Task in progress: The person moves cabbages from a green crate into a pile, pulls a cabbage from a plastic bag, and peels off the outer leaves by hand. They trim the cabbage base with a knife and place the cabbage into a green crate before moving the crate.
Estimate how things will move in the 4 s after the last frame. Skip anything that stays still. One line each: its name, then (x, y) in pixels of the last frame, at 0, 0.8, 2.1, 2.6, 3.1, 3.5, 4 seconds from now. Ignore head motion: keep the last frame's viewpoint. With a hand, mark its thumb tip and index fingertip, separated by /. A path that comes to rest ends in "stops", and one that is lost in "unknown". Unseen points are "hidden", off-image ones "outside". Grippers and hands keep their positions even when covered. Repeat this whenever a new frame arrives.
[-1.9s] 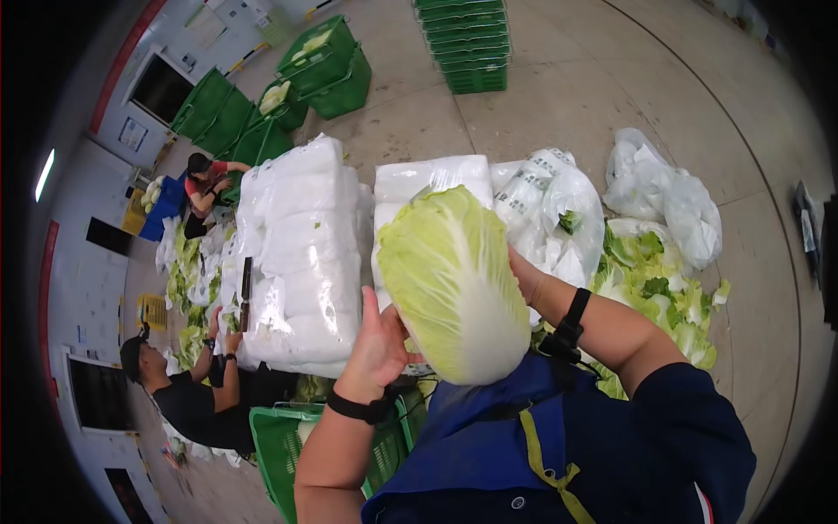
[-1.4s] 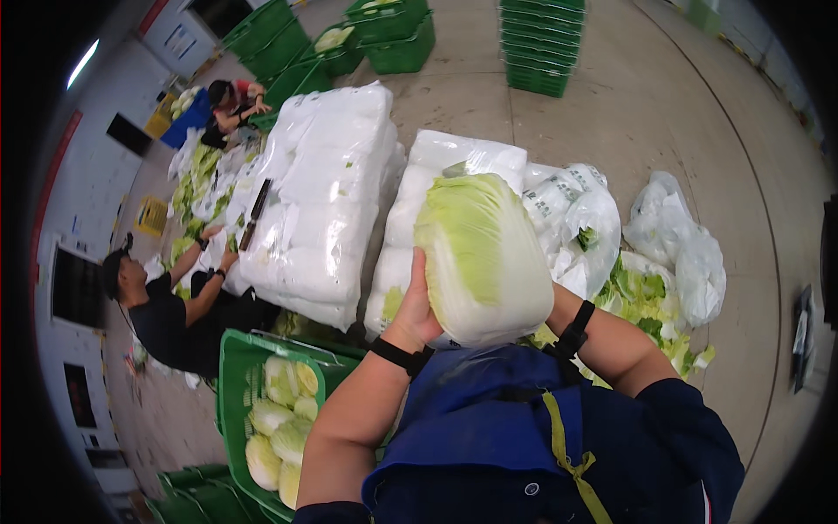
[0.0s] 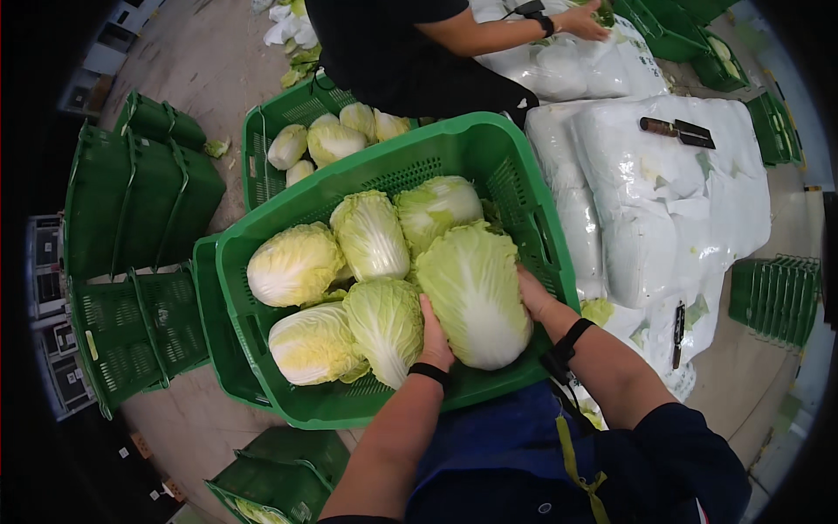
pale trimmed napa cabbage: (474, 296) (467, 306) (464, 312) (464, 306) (466, 304) (474, 298) (483, 304)
left hand: (423, 293)/(456, 289) (425, 310)/(445, 312) (485, 300)/(481, 266) (430, 315)/(418, 308) (436, 297)/(446, 312) (441, 313)/(471, 320) (508, 284)/(499, 243)
right hand: (504, 264)/(495, 258) (487, 280)/(497, 272) (474, 343)/(498, 303) (501, 276)/(499, 287) (495, 270)/(484, 283) (463, 280)/(487, 256) (513, 323)/(493, 356)

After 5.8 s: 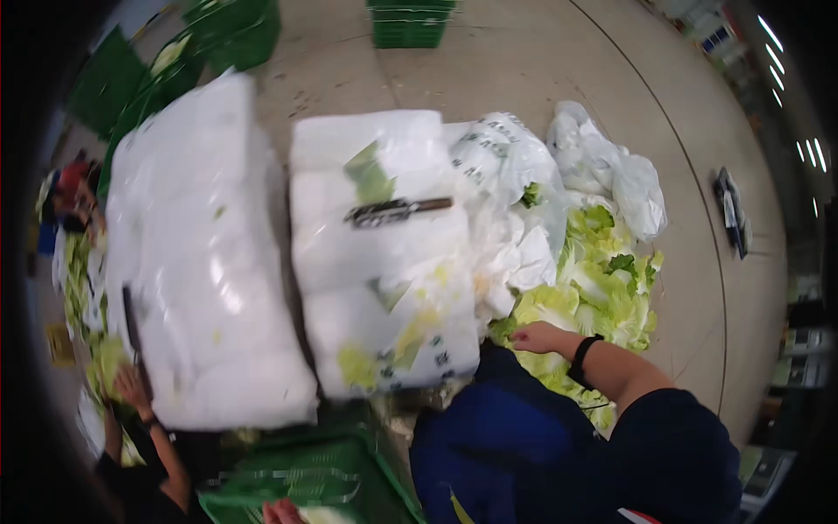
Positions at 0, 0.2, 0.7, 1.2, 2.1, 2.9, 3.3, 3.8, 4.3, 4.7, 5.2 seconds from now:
leafy green napa cabbage: hidden hidden (546, 225) (546, 225) (546, 225) (549, 228) (549, 253) (429, 258) (398, 331) (406, 306) (402, 329)
plastic bag with green print: (508, 196) (508, 196) (505, 182) (525, 197) (514, 216) stops
white wrapping sheet: hidden hidden hidden hidden hidden (533, 246) (530, 277) (441, 283) (448, 302) (492, 260) (452, 280)
left hand: (281, 506)/(269, 498) (449, 336)/(432, 321) (482, 211)/(475, 215) (489, 236)/(490, 245) (515, 250)/(510, 252) (507, 244)/(512, 249) (502, 268)/(490, 271) (323, 325)/(324, 322) (369, 357)/(372, 359) (424, 343)/(365, 345) (382, 367)/(373, 362)
right hand: (517, 349)/(516, 339) (515, 243)/(517, 243) (553, 207)/(555, 208) (585, 250)/(584, 247) (567, 234)/(561, 230) (567, 236)/(559, 235) (564, 281)/(552, 286) (489, 306)/(492, 315) (552, 230)/(535, 226) (445, 301)/(456, 278) (448, 316)/(446, 316)

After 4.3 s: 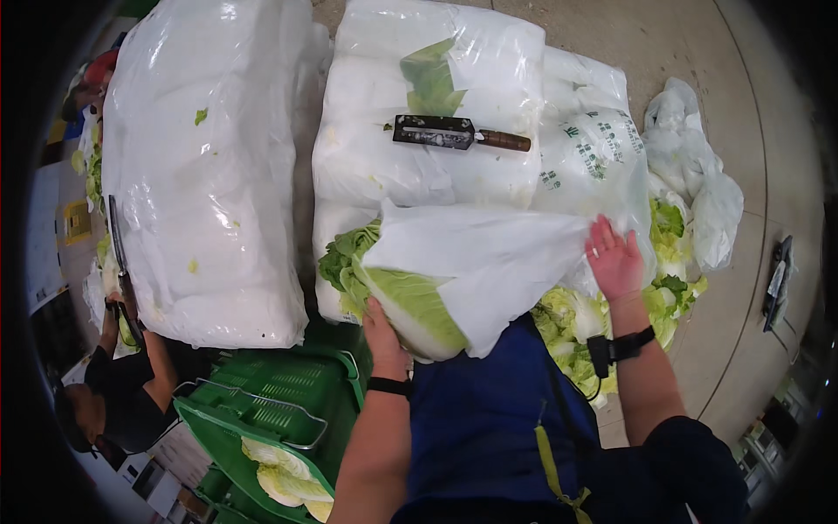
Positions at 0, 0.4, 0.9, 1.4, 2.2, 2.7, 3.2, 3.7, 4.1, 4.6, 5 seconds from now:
leafy green napa cabbage: (409, 288) (427, 265) (416, 280) (404, 292) (412, 282) (424, 268) (416, 269) (415, 277) (420, 278) (422, 252) (430, 244)
white wrapping sheet: (482, 262) (550, 230) (496, 233) (490, 236) (582, 247) (562, 243) hidden hidden hidden hidden hidden
green outer cabbage leaf: hidden hidden hidden hidden hidden hidden (401, 261) (541, 311) hidden hidden hidden
green outer cabbage leaf: hidden hidden hidden hidden hidden hidden hidden hidden hidden (429, 250) (421, 232)
left hand: (371, 299)/(377, 294) (437, 300)/(371, 283) (381, 318)/(375, 302) (371, 333)/(385, 314) (385, 331)/(383, 317) (413, 315)/(380, 317) (431, 321)/(385, 309) (432, 307)/(383, 303) (422, 329)/(384, 323) (410, 297)/(437, 277) (421, 310)/(430, 290)
right hand: (633, 232)/(616, 217) (479, 260)/(501, 232) (476, 279)/(473, 275) (488, 270)/(486, 281) (608, 189)/(621, 194) (584, 220)/(580, 207) (425, 298)/(442, 248) (574, 375)/(565, 334) (482, 342)/(475, 292) (488, 254)/(473, 221) (459, 294)/(479, 257)

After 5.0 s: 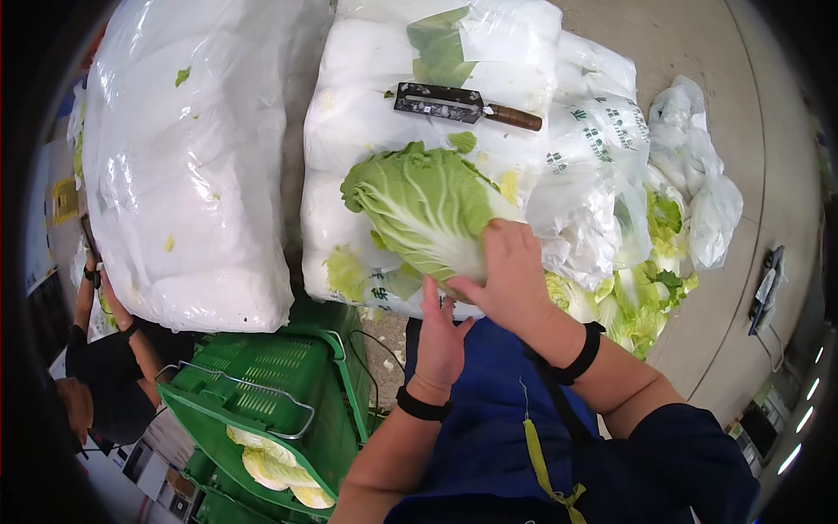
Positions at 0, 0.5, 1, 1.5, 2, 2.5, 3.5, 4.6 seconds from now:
leafy green napa cabbage: (439, 225) (441, 221) (424, 234) (422, 242) (425, 245) (425, 231) (409, 243) (397, 249)
green outer cabbage leaf: (422, 210) (456, 409) hidden hidden hidden hidden hidden hidden
green outer cabbage leaf: hidden hidden hidden (413, 240) (419, 249) (390, 323) hidden hidden
left hand: (418, 295)/(425, 273) (461, 260)/(396, 236) (420, 286)/(384, 256) (425, 292)/(390, 266) (419, 290)/(383, 271) (422, 268)/(389, 230) (402, 279)/(350, 250) (369, 281)/(353, 258)
right hand: (459, 280)/(483, 241) (524, 392)/(526, 381) (504, 283)/(510, 253) (448, 278)/(475, 249) (453, 309)/(463, 296) (457, 370)/(466, 353) (457, 341)/(442, 335) (413, 267)/(434, 220)

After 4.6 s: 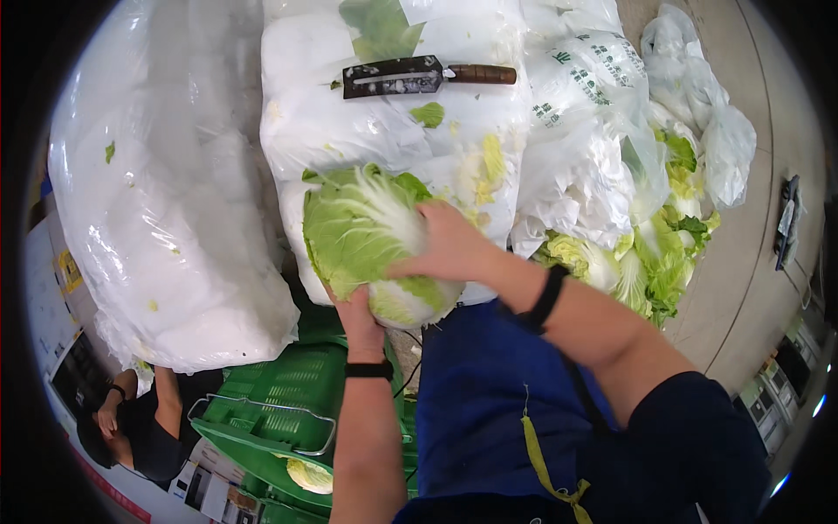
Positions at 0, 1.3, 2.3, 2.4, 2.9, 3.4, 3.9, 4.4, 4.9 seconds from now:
leafy green napa cabbage: (382, 246) (386, 246) (389, 244) (385, 245) (390, 243) (395, 242) (394, 241) (388, 247) (367, 273)
left hand: (361, 286)/(342, 263) (351, 272)/(337, 260) (382, 264)/(338, 264) (380, 263)/(338, 265) (392, 256)/(342, 267) (386, 253)/(340, 256) (384, 256)/(338, 256) (376, 265)/(339, 258) (333, 297)/(358, 269)
right hand: (401, 265)/(415, 207) (468, 313)/(463, 299) (448, 316)/(415, 280) (445, 305)/(409, 268) (461, 293)/(447, 272) (465, 322)/(449, 304) (482, 342)/(493, 330) (444, 255)/(439, 205) (418, 336)/(432, 243)

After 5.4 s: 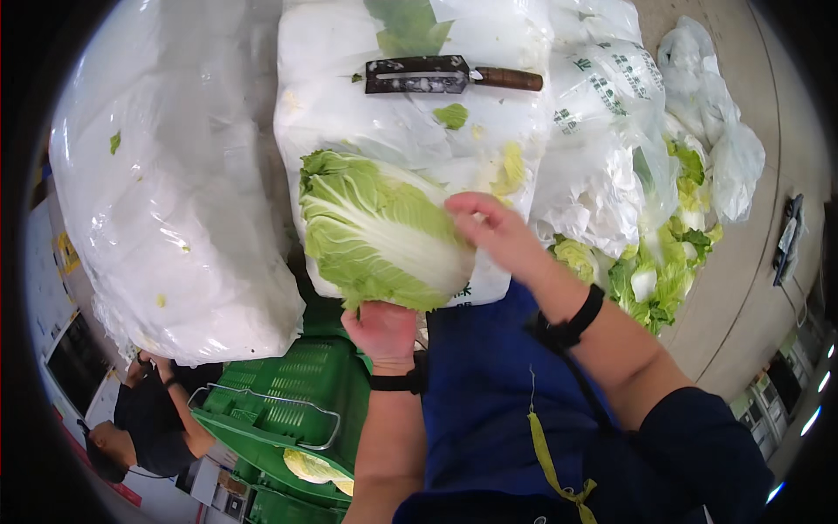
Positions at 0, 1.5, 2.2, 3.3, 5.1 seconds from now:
leafy green napa cabbage: (385, 232) (387, 228) (359, 250) (358, 265) (465, 227)
knife with wooden handle: (452, 76) (452, 76) (452, 76) (452, 76) (527, 189)
left hand: (351, 299)/(363, 265) (376, 274)/(370, 254) (364, 308)/(372, 277) (330, 295)/(356, 268) (477, 275)/(427, 190)
right hand: (451, 241)/(458, 194) (533, 356)/(526, 353) (383, 291)/(364, 227) (396, 296)/(407, 228) (557, 236)/(555, 218)

